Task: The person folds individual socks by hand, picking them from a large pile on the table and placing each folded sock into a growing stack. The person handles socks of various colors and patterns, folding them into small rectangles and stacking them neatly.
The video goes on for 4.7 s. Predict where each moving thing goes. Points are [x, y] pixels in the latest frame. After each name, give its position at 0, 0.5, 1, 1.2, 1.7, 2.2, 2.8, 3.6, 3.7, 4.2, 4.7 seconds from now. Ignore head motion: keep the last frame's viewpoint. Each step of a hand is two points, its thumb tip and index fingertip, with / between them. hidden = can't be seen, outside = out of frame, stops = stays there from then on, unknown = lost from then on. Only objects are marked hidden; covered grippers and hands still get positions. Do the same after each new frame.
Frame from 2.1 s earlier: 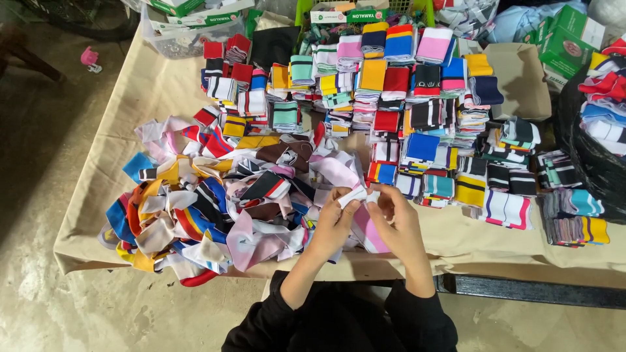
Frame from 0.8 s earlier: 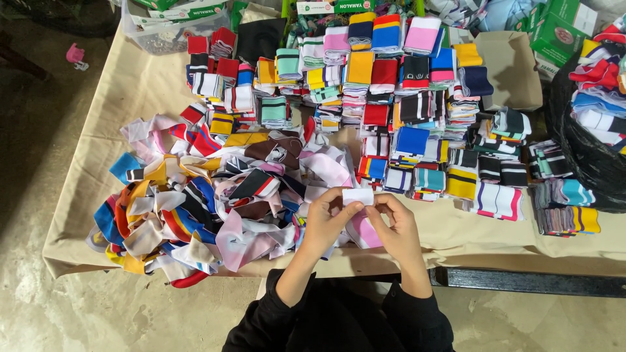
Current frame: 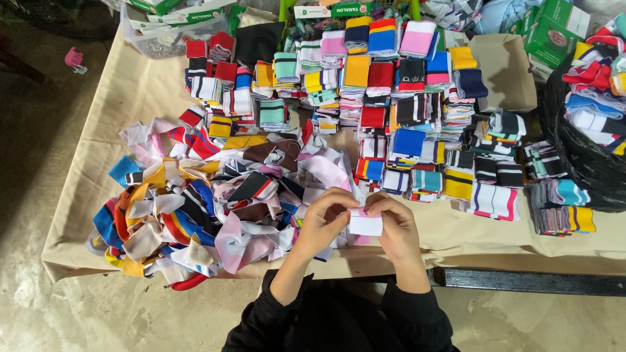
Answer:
pink and white sock: [365, 223] [364, 218] [364, 213] [365, 213] [368, 211] [376, 212] [367, 206] [366, 197] [367, 197] [365, 199] [362, 211]
left hand: [354, 212]/[359, 204] [355, 204]/[362, 205] [354, 203]/[360, 199] [354, 201]/[360, 200] [363, 207]/[366, 205] [357, 205]/[366, 195] [363, 196]/[370, 195] [366, 199]/[364, 194] [359, 196]/[360, 191] [357, 196]/[358, 197] [344, 197]/[356, 191]
right hand: [372, 210]/[370, 216] [372, 201]/[367, 209] [376, 198]/[363, 188] [376, 200]/[362, 189] [368, 212]/[364, 207] [388, 198]/[379, 204] [380, 196]/[372, 209] [376, 192]/[361, 194] [379, 195]/[368, 201] [368, 200]/[362, 204] [377, 204]/[364, 205]

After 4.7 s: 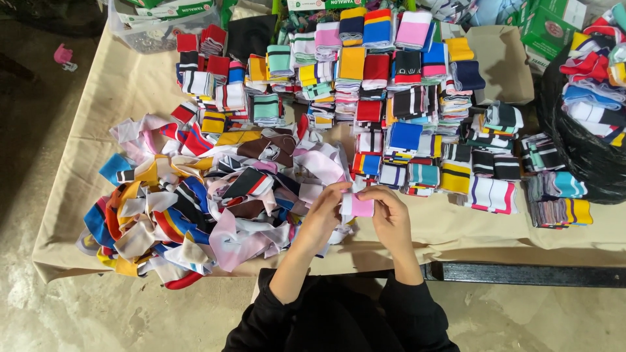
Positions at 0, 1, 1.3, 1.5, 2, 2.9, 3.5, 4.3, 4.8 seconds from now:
pink and white sock: [357, 205] [356, 204] [362, 209] [357, 214] [354, 210] [356, 206] [355, 218] [354, 208] [361, 211]
left hand: [338, 191]/[351, 185] [348, 205]/[352, 198] [354, 213]/[354, 194] [349, 209]/[359, 199] [349, 209]/[358, 197] [355, 205]/[346, 189] [336, 200]/[352, 192] [349, 209]/[353, 192] [352, 214]/[353, 189]
right hand: [372, 198]/[359, 199] [364, 213]/[366, 186] [366, 210]/[360, 201] [369, 210]/[358, 204] [376, 212]/[378, 184] [365, 206]/[360, 198] [371, 211]/[363, 208] [359, 218]/[366, 192] [370, 214]/[363, 204]

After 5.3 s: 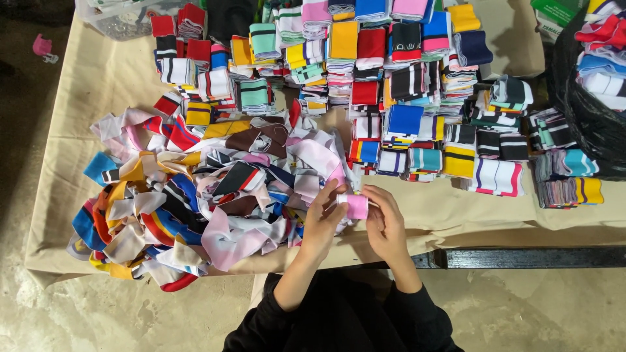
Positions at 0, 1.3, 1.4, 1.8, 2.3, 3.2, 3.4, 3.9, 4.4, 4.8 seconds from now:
pink and white sock: [353, 206] [366, 205] [376, 204] [440, 166] [393, 170] [386, 159] stops
pink and white sock: [321, 159] [321, 159] [321, 159] [321, 159] [321, 159] [321, 159] [321, 159] [321, 159] [321, 159] [315, 175]
left hand: [347, 205]/[336, 180] [360, 207]/[352, 188] [361, 207]/[355, 189] [345, 213]/[352, 204] [343, 210]/[351, 203] [343, 210]/[352, 203] [342, 211]/[351, 202] [343, 210]/[351, 202] [307, 194]/[309, 180] [317, 195]/[314, 192]
right hand: [370, 212]/[362, 191] [378, 205]/[375, 199] [387, 203]/[386, 198] [449, 164]/[454, 162] [405, 168]/[410, 163] [393, 183]/[396, 182] [384, 189]/[383, 190] [381, 189]/[379, 188] [381, 204]/[377, 201] [354, 211]/[350, 202]

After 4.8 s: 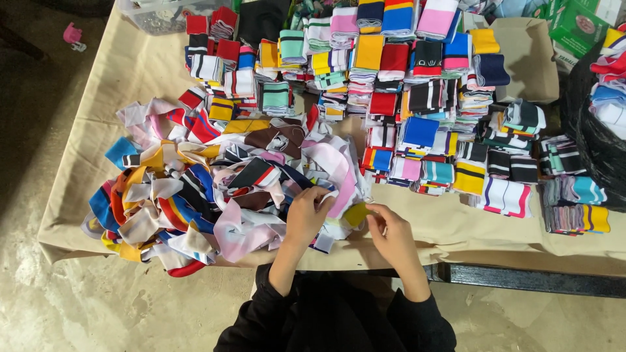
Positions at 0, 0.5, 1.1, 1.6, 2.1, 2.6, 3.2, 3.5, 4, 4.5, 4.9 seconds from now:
pink and white sock: [335, 177] [331, 182] [348, 206] [338, 215] [332, 219] [345, 203] [356, 204] [358, 206] [380, 202] [394, 193] [400, 183]
left hand: [332, 198]/[329, 195] [309, 196]/[314, 206] [293, 193]/[299, 192] [303, 196]/[295, 186] [301, 192]/[301, 184] [339, 194]/[336, 181] [358, 200]/[356, 197] [356, 195]/[353, 190] [385, 184]/[380, 175] [401, 178]/[399, 175] [403, 175]/[400, 172]
right hand: [368, 217]/[365, 208] [352, 205]/[351, 201] [410, 225]/[415, 214] [322, 185]/[325, 182] [329, 181]/[331, 179] [353, 193]/[358, 191] [357, 201]/[368, 202] [373, 202]/[366, 192] [393, 179]/[392, 180] [412, 175]/[412, 181] [420, 175]/[419, 176]

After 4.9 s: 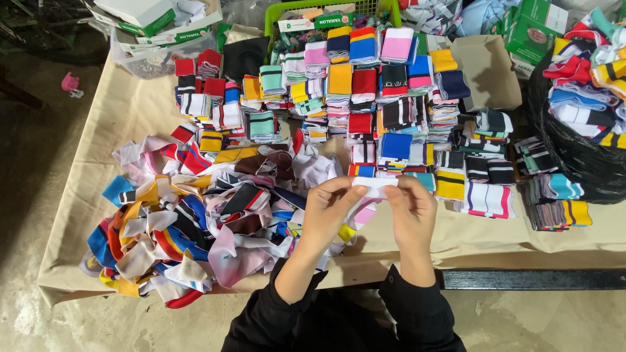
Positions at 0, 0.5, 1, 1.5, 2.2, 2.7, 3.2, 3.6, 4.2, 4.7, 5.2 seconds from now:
pink and white sock: [372, 194] [375, 189] [368, 201] [365, 203] [367, 206] [367, 207] [365, 211] [363, 220] [356, 213] [353, 227] [354, 226]
left hand: [371, 186]/[369, 183] [376, 185]/[374, 181] [368, 185]/[367, 180] [370, 191]/[370, 188] [365, 203]/[366, 198] [366, 203]/[366, 199] [357, 212]/[355, 212] [348, 208]/[358, 202] [353, 213]/[356, 213] [349, 225]/[353, 216] [347, 218]/[354, 215]
right hand: [387, 185]/[387, 186] [355, 224]/[365, 201] [357, 226]/[361, 222] [355, 234]/[359, 209] [379, 210]/[373, 211] [366, 217]/[366, 216] [372, 213]/[367, 213] [373, 212]/[369, 223] [370, 217]/[364, 200] [359, 227]/[358, 215] [363, 214]/[358, 213]

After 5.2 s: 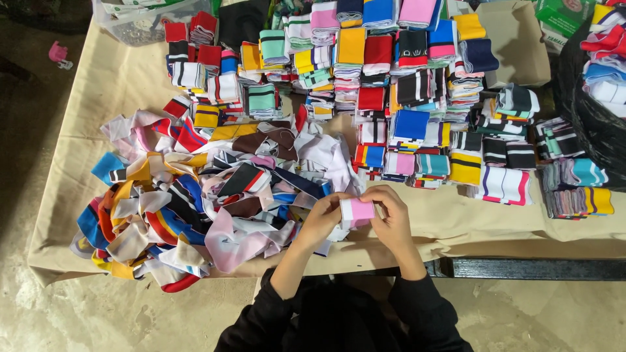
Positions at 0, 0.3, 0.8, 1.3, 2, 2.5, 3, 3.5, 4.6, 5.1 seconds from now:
pink and white sock: [356, 211] [350, 209] [349, 208] [342, 198] [348, 203] [346, 204] [339, 190] [352, 198] [342, 194] [352, 202]
left hand: [349, 203]/[357, 201] [342, 189]/[352, 192] [348, 197]/[351, 198] [339, 189]/[341, 184] [338, 195]/[343, 183] [339, 196]/[346, 192] [330, 190]/[339, 187] [344, 198]/[343, 175] [340, 195]/[344, 188] [344, 200]/[349, 190]
right hand: [367, 199]/[361, 198] [367, 195]/[355, 191] [366, 192]/[353, 189] [358, 193]/[349, 171] [354, 194]/[348, 187] [358, 190]/[341, 188] [350, 199]/[354, 167] [355, 193]/[347, 187] [351, 205]/[351, 171] [357, 196]/[351, 190]

